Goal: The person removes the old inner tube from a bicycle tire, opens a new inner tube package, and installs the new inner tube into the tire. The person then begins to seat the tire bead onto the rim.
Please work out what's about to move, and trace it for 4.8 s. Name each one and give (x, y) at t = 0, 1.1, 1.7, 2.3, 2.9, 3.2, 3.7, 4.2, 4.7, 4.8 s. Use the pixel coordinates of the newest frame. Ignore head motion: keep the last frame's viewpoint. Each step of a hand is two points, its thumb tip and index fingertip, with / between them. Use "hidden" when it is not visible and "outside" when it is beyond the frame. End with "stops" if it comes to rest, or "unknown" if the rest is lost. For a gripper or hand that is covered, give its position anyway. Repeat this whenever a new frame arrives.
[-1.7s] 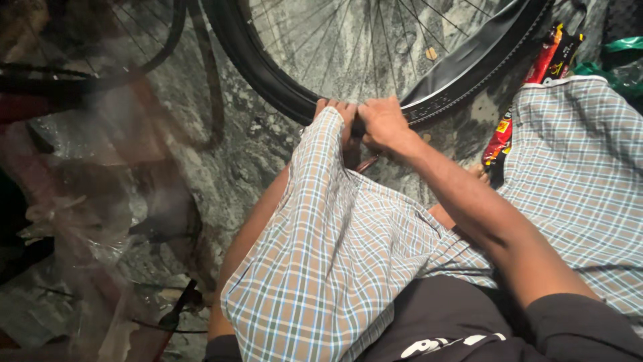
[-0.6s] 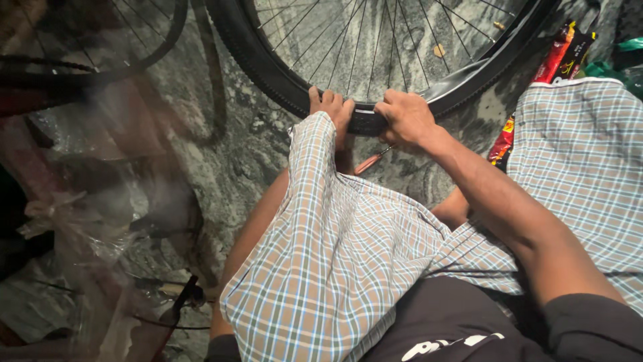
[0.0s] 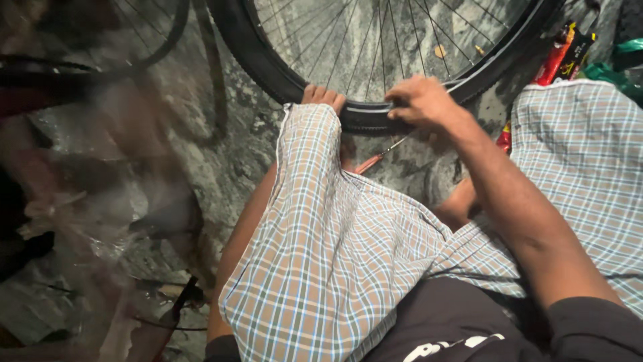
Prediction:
spoked bicycle wheel with black tire: (382, 38) (382, 38) (381, 39) (387, 33) (391, 27) (394, 4) outside outside outside outside
left hand: (341, 116)/(342, 102) (348, 138)/(356, 110) (306, 86)/(280, 72) (287, 69)/(276, 65) (289, 71)/(276, 62) (257, 28)/(230, 18) (246, 3)/outside outside outside outside
right hand: (385, 119)/(383, 100) (397, 128)/(386, 114) (352, 113)/(356, 108) (344, 110)/(345, 95) (347, 114)/(356, 107) (347, 113)/(357, 107) (337, 104)/(346, 102) (339, 108)/(353, 104) stops

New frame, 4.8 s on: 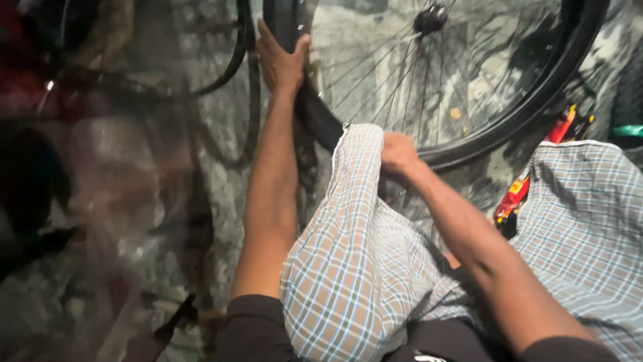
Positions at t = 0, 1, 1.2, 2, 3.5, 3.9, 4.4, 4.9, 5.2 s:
left hand: (305, 40)/(258, 25) (297, 41)/(273, 37) (300, 9)/outside outside (325, 108)/(318, 102) (315, 98)/(312, 91) (330, 116)/(312, 108) (327, 105)/(312, 98) (314, 95)/(309, 88)
right hand: (364, 152)/(371, 148) (383, 162)/(396, 157) (382, 160)/(396, 157) (384, 155)/(394, 153) (350, 135)/(352, 118) (334, 131)/(337, 124) (366, 146)/(361, 134) (345, 139)/(342, 124) (334, 132)/(337, 122)

